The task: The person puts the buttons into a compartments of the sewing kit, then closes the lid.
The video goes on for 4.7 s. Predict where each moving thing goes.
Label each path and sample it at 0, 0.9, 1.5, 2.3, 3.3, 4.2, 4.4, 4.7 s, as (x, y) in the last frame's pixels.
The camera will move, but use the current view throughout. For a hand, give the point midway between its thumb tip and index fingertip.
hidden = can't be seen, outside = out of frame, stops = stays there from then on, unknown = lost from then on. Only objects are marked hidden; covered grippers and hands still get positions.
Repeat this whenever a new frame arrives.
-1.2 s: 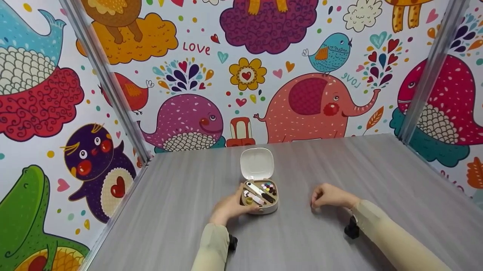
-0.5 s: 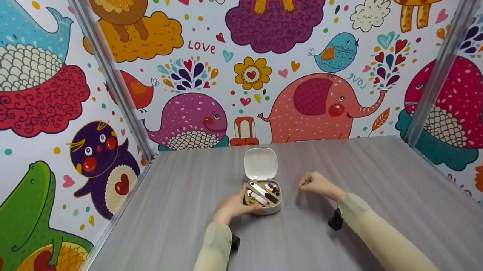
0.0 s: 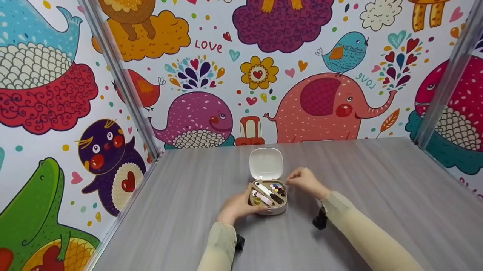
small button: (287, 183) (268, 183) hidden hidden hidden hidden hidden hidden
left hand: (259, 198) (259, 198) (259, 197) (238, 155) (255, 149) (256, 150) (259, 157) (260, 163)
right hand: (286, 186) (270, 186) (276, 184) (280, 197) stops

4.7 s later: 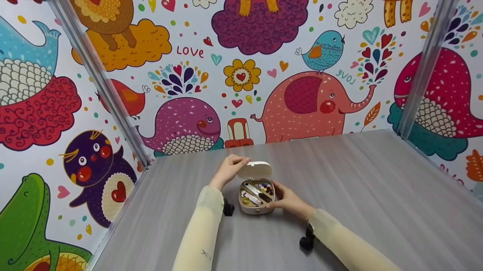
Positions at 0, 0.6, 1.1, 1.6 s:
white sewing kit lid: (255, 169) (258, 179) (256, 187) hidden
left hand: (248, 164) (247, 178) (249, 189) unknown

